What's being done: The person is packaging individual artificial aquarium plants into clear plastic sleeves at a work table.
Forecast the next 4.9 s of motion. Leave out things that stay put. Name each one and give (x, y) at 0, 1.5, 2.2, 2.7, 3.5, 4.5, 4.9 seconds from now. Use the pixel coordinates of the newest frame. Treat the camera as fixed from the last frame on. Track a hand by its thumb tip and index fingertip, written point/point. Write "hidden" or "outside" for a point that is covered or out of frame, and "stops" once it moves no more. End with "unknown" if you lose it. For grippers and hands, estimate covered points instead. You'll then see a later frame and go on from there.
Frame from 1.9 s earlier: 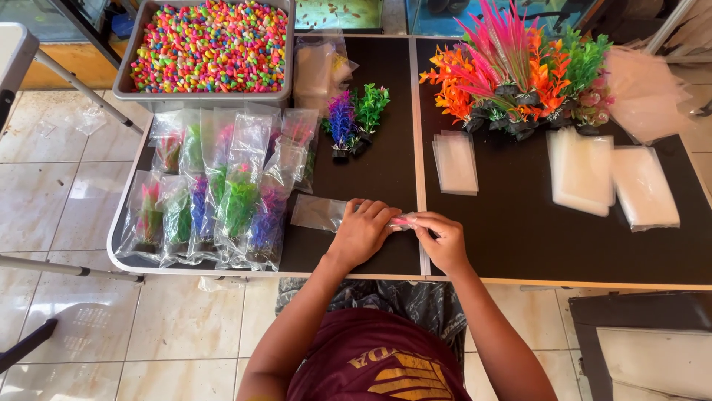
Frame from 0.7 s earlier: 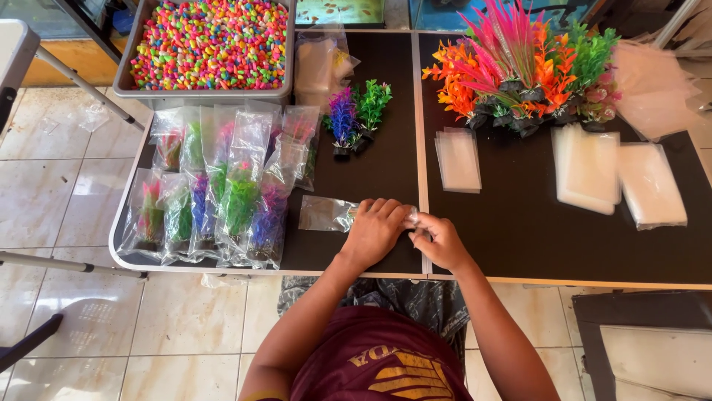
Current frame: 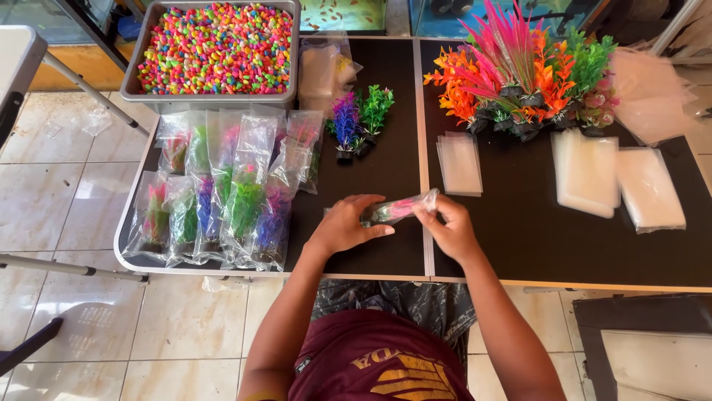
small pink and green artificial plant: (392, 211) (366, 236) (361, 238) (363, 238) (372, 216) (393, 243) (390, 244)
clear plastic sleeve: (384, 213) (387, 224) (383, 227) (382, 226) (383, 202) (401, 225) (397, 225)
left hand: (391, 231)/(383, 197) (368, 266)/(371, 237) (360, 270)/(366, 240) (364, 271)/(368, 239) (379, 243)/(369, 202) (394, 223)/(393, 225) (390, 215)/(392, 213)
right hand: (416, 212)/(413, 209) (438, 182)/(443, 177) (439, 179)/(428, 174) (435, 186)/(433, 165) (439, 177)/(446, 165) (408, 204)/(407, 208) (401, 214)/(400, 205)

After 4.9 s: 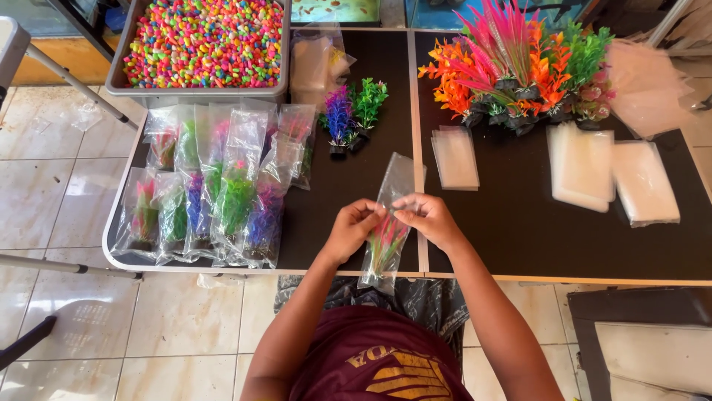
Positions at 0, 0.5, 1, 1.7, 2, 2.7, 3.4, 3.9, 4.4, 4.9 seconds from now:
small pink and green artificial plant: (384, 243) (383, 242) (380, 243) (389, 239) hidden hidden (296, 224) stops
clear plastic sleeve: (390, 223) (385, 223) (382, 237) (388, 230) (367, 220) (302, 200) (298, 222) stops
stack of narrow clear plastic sleeves: (454, 158) (454, 158) (454, 158) (454, 158) (454, 158) (454, 158) (454, 158) (454, 158) (451, 159) (440, 171)
left hand: (383, 212)/(385, 210) (373, 205)/(372, 201) (362, 207)/(372, 208) (412, 244)/(394, 209) (392, 254)/(386, 218) (323, 231)/(315, 202) (397, 219)/(385, 188) (390, 216)/(379, 193) stops
right hand: (394, 212)/(394, 202) (397, 211)/(394, 202) (406, 208)/(397, 205) (392, 217)/(391, 208) (400, 201)/(397, 194) (406, 197)/(403, 195) (427, 186)/(425, 190) (439, 191)/(460, 170) (444, 187)/(444, 184) (428, 188)/(437, 190)

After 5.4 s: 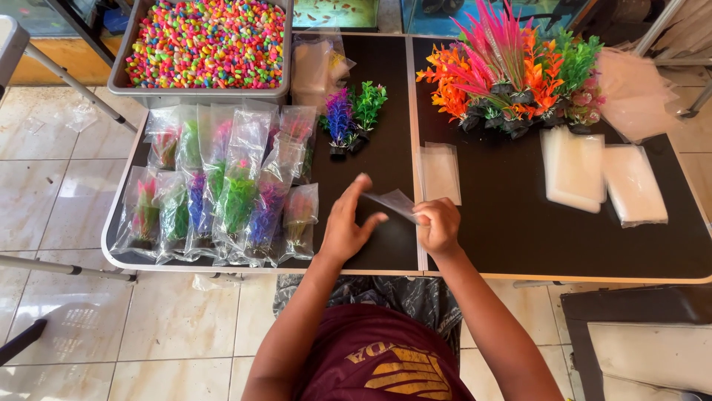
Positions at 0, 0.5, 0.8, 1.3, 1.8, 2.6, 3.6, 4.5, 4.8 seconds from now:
clear plastic sleeve: (395, 204) (371, 185) (371, 183) (378, 181) (380, 179) (379, 176) (371, 181) stops
stack of narrow clear plastic sleeves: (441, 174) (445, 171) (468, 174) stops
left hand: (388, 215)/(364, 174) (354, 197)/(348, 196) (356, 198)/(351, 197) (370, 207)/(362, 202) (391, 226)/(389, 210) (380, 213)/(377, 211) stops
right hand: (417, 218)/(417, 216) (407, 188)/(413, 186) (419, 186)/(431, 179) (375, 237)/(386, 194) (389, 214)/(382, 199) (384, 222)/(387, 218) (395, 215)/(388, 208) (399, 214)/(387, 207) (402, 212)/(389, 208)

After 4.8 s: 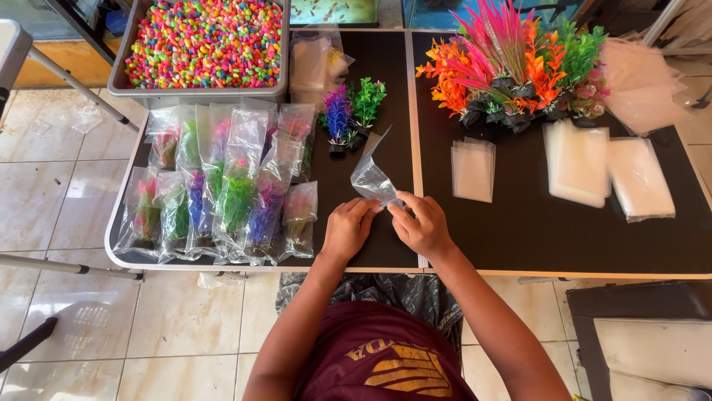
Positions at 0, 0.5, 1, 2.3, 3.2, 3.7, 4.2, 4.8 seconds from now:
left hand: (380, 207)/(380, 206) (380, 209)/(378, 208) (381, 210)/(381, 208) (384, 211)/(379, 210) (386, 211)/(380, 208) (387, 212)/(380, 207) (386, 212)/(380, 201) (390, 221)/(382, 194)

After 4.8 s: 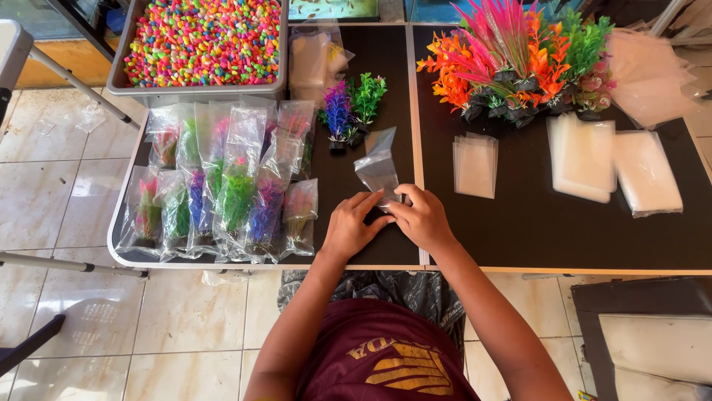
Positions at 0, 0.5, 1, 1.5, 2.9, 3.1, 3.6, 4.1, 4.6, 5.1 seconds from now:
clear plastic sleeve: (377, 168) (373, 168) (371, 168) (371, 168) (376, 167) (379, 169) (376, 173) (358, 169) (358, 180) (359, 190)
left hand: (391, 218)/(382, 191) (392, 219)/(383, 192) (392, 219)/(384, 192) (393, 218)/(384, 192) (391, 217)/(380, 185) (393, 217)/(386, 204) (374, 203)/(364, 175) (354, 196)/(349, 168) (362, 202)/(351, 175) (360, 197)/(346, 176)
right hand: (397, 202)/(386, 205) (397, 201)/(391, 199) (389, 204)/(396, 206) (390, 203)/(392, 202) (395, 200)/(385, 188) (391, 203)/(391, 181) (391, 210)/(396, 182) (383, 221)/(386, 195) stops

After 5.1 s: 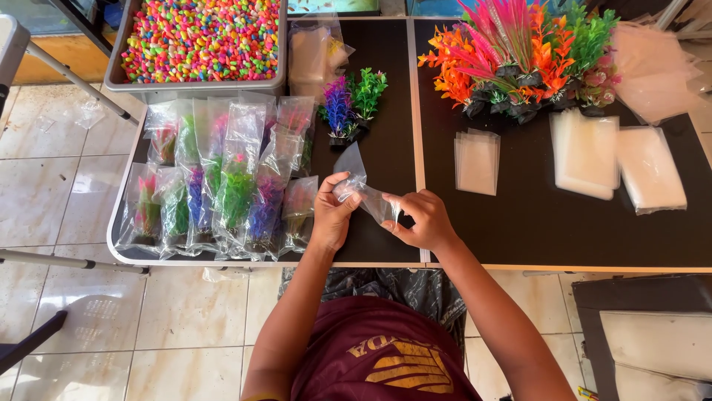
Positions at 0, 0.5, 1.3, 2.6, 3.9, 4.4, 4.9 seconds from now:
clear plastic sleeve: (359, 187) (358, 186) (347, 180) (344, 182) (332, 189) (326, 189) (326, 199)
left hand: (360, 195)/(346, 174) (353, 191)/(338, 173) (344, 187)/(328, 173) (333, 183)/(303, 161) (292, 176)/(292, 177) (280, 173)/(284, 170) (273, 190)/(276, 187)

